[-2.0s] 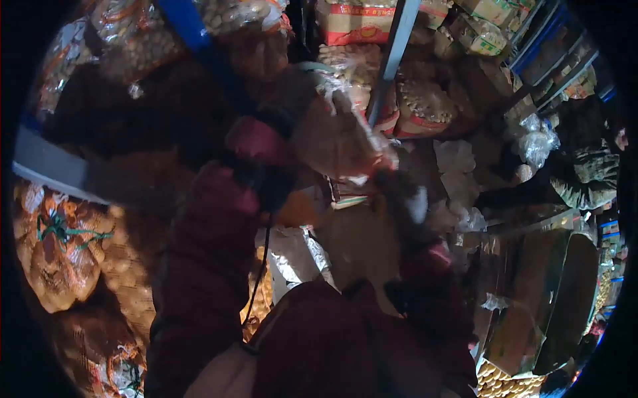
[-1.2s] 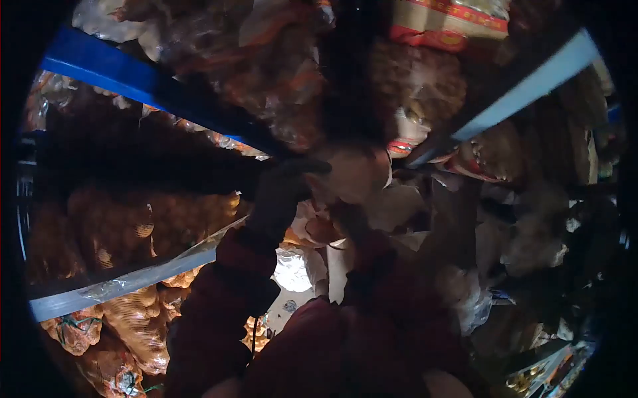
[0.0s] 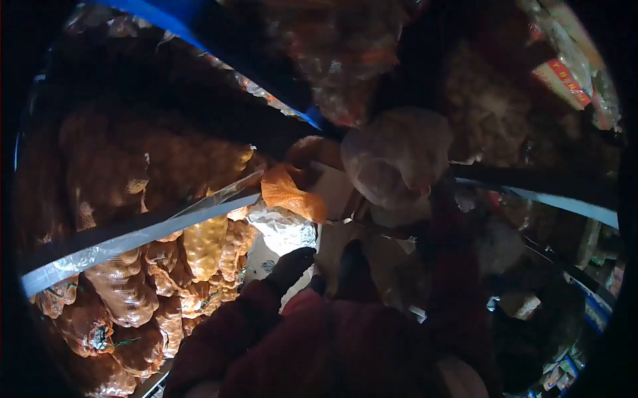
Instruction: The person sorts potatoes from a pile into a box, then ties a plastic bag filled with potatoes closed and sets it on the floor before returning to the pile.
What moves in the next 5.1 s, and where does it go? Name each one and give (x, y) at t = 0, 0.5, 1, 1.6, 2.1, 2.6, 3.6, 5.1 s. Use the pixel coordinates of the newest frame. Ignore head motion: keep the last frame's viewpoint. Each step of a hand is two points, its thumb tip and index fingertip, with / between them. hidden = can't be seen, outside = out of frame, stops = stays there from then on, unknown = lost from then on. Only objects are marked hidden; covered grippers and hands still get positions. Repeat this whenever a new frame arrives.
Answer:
small oval potato: hidden (354, 295) (200, 314) (212, 377) outside outside outside outside
left hand: (312, 260)/(313, 253) (266, 280)/(271, 271) (191, 320)/(194, 306) (203, 378)/(204, 367) outside outside outside outside
right hand: (424, 136)/(423, 139) (349, 264)/(336, 262) (187, 299)/(191, 301) (193, 354)/(207, 356) (203, 379)/(214, 378) (217, 397)/(225, 395) outside outside

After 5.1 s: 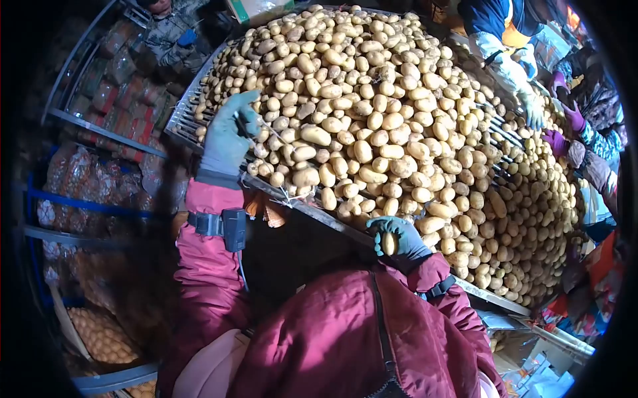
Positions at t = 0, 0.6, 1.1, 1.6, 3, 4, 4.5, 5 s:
small oval potato: (389, 242) (381, 246) (380, 243) (390, 223) (495, 348) hidden hidden hidden
thin white string: (274, 132) (180, 50) hidden hidden hidden hidden hidden hidden
large oval potato: (305, 177) (305, 177) (305, 177) (329, 177) (457, 218) (482, 171) hidden hidden
left hand: (244, 109)/(253, 93) (155, 112)/(158, 90) (228, 207)/(220, 195) (328, 171)/(338, 170) (469, 207)/(469, 211) (468, 166)/(461, 143) (512, 174)/(511, 160) (492, 220)/(495, 204)
right hand: (378, 244)/(372, 233) (371, 248)/(362, 235) (372, 241)/(365, 231) (396, 200)/(379, 207) (506, 348)/(509, 345) (453, 224)/(446, 212) (504, 209)/(515, 197) (512, 222)/(497, 222)

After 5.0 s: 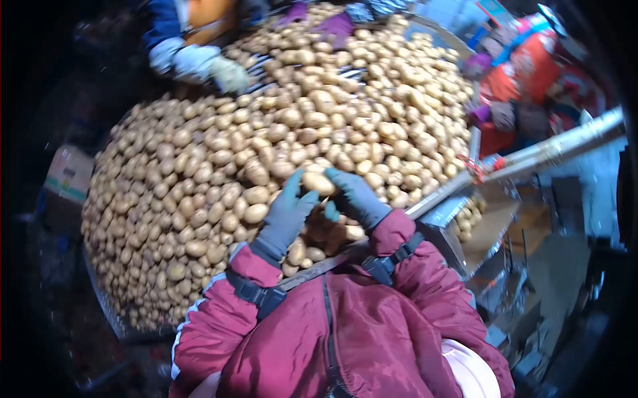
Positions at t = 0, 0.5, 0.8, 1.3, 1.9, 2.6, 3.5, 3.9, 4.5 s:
pale oblong potato: (318, 183) (438, 236) hidden hidden hidden hidden hidden hidden hidden
small yellow potato: hidden hidden hidden hidden (356, 151) (364, 188) (413, 241) hidden hidden
round yellow potato: hidden hidden hidden hidden (283, 124) (309, 152) (403, 221) hidden hidden
yellow potato: hidden hidden hidden hidden hidden hidden hidden (315, 104) (344, 157)
left hand: (309, 193)/(302, 173) (318, 178)/(319, 164) (276, 164)/(275, 149) (272, 198)/(261, 177) (293, 123)/(286, 108) (302, 133)/(328, 145) (386, 215)/(385, 195) (327, 108)/(317, 93) (342, 167)/(337, 132)
right hand: (329, 173)/(317, 186) (440, 243)/(429, 239) (527, 257)/(524, 253) (399, 218)/(385, 215) (357, 151)/(357, 143) (366, 161)/(348, 173) (416, 210)/(400, 211) (480, 210)/(477, 202) (346, 147)/(334, 143)

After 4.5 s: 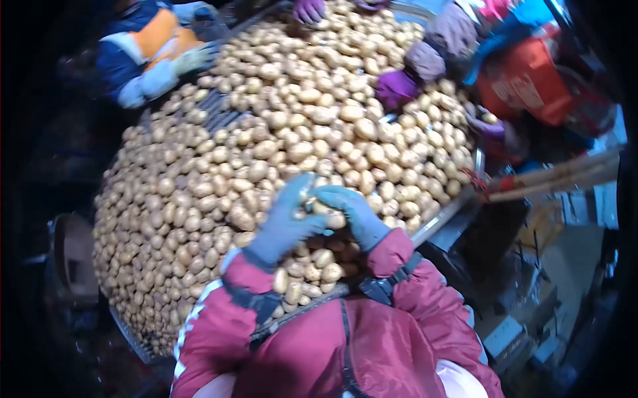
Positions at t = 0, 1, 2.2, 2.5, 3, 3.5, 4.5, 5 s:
oval yellow potato: hidden hidden (330, 274) (352, 273) (350, 260) (320, 263) hidden hidden
pale oblong potato: hidden hidden hidden hidden (231, 188) (244, 227) hidden hidden
left hand: (322, 218)/(313, 178) (256, 208)/(242, 190) (279, 226)/(266, 209) (318, 211)/(306, 185) (227, 181)/(223, 167) (242, 217)/(258, 211) (223, 179)/(218, 169) (226, 157)/(220, 150)
right hand: (324, 197)/(312, 191) (491, 262)/(490, 254) (321, 259)/(312, 258) (343, 254)/(334, 253) (340, 237)/(331, 247) (304, 237)/(293, 244) (424, 239)/(419, 231) (317, 223)/(308, 224)

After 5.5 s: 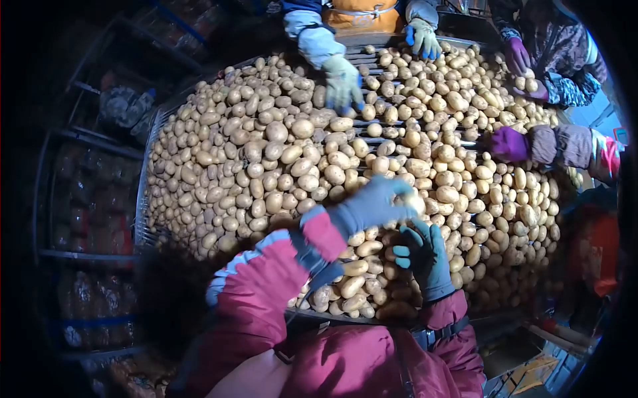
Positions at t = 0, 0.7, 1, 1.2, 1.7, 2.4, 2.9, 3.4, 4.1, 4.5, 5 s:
smooth round potato: (413, 204) (408, 295) (395, 315) (400, 330) (401, 362) (398, 362) (416, 385) (424, 394) outside (463, 365) (449, 372)
blemished round potato: hidden (364, 188) (397, 286) (409, 304) (419, 342) (420, 350) (436, 373) (445, 387) hidden hidden hidden
left hand: (405, 207)/(404, 184) (365, 170)/(385, 169) (401, 278)/(420, 264) (405, 315)/(423, 287) (423, 341)/(436, 327) (426, 360)/(434, 346) (427, 321)/(443, 320) (435, 303)/(438, 299) (433, 298)/(437, 294) (447, 356)/(459, 343) (432, 324)/(440, 316)
right hand: (431, 229)/(412, 226) (420, 264)/(398, 264) (407, 288)/(394, 281) (422, 303)/(405, 295) (438, 344)/(405, 338) (435, 351)/(415, 337) (446, 381)/(437, 362) (450, 395)/(445, 378) outside (485, 367)/(478, 350) (464, 367)/(455, 361)

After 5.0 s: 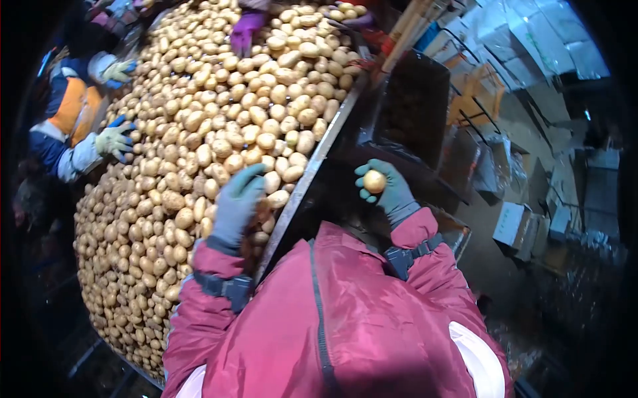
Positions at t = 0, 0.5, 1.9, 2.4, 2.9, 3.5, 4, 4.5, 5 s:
oval yellow potato: hidden hidden (199, 113) (249, 147) (245, 154) (262, 191) (249, 213) (377, 153) hidden
pale oblong potato: hidden hidden hidden hidden hidden hidden (204, 193) (368, 125) hidden
left hand: (261, 182)/(262, 171) (175, 202)/(158, 197) (206, 113)/(196, 108) (163, 133)/(155, 131) (160, 143)/(156, 134) (165, 157)/(161, 154) (190, 185)/(200, 175) (179, 207)/(179, 195) (191, 198)/(177, 186)
right hand: (375, 161)/(362, 170) (388, 141)/(374, 141) (240, 126)/(236, 135) (239, 132)/(233, 144) (235, 136)/(229, 147) (249, 192)/(242, 185) (233, 186)/(229, 204) (382, 122)/(365, 132) (262, 234)/(263, 236)

